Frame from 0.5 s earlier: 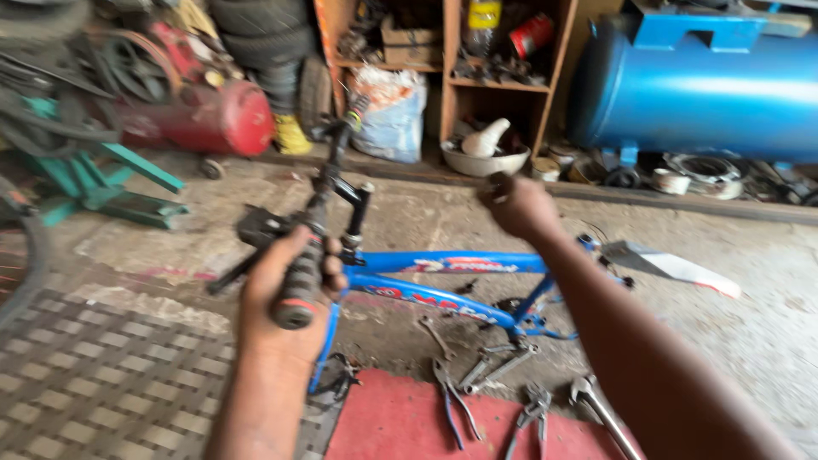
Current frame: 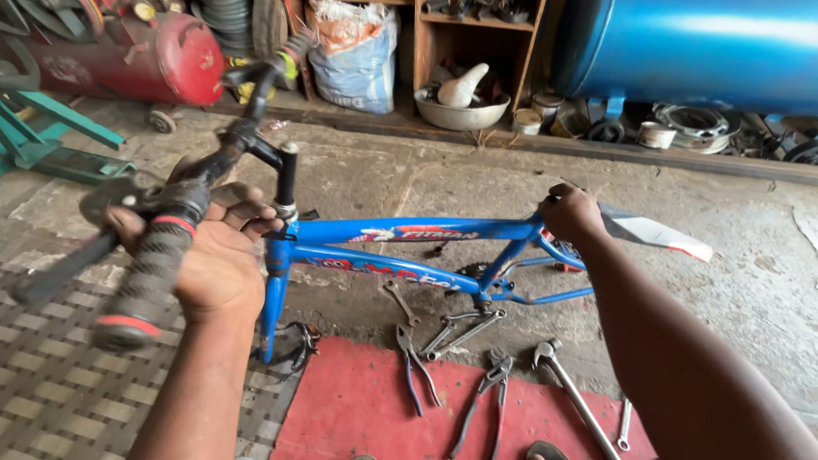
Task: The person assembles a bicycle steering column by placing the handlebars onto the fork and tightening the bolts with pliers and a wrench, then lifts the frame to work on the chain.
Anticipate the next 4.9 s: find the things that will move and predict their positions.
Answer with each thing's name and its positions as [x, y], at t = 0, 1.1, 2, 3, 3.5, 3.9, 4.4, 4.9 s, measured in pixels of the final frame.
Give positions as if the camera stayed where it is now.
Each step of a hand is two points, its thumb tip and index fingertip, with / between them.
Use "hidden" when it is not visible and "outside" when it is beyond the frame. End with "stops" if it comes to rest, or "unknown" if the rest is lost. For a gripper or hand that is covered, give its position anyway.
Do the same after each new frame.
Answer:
blue bicycle frame with handlebars: [403, 249] [413, 251] [425, 257] [478, 256] [510, 220] [499, 183] [495, 170] [445, 79]
left hand: [109, 217]/[209, 176] [290, 209]/[261, 182] [316, 177]/[295, 170] [220, 240]/[243, 259] [346, 215]/[272, 205] [431, 208]/[401, 185] [439, 187]/[410, 171] [392, 94]/[360, 74]
right hand: [542, 202]/[551, 192] [558, 195]/[552, 207] [547, 199]/[552, 210] outside [520, 12]/outside [581, 59]/outside [789, 98]/outside [678, 25]/[687, 8]

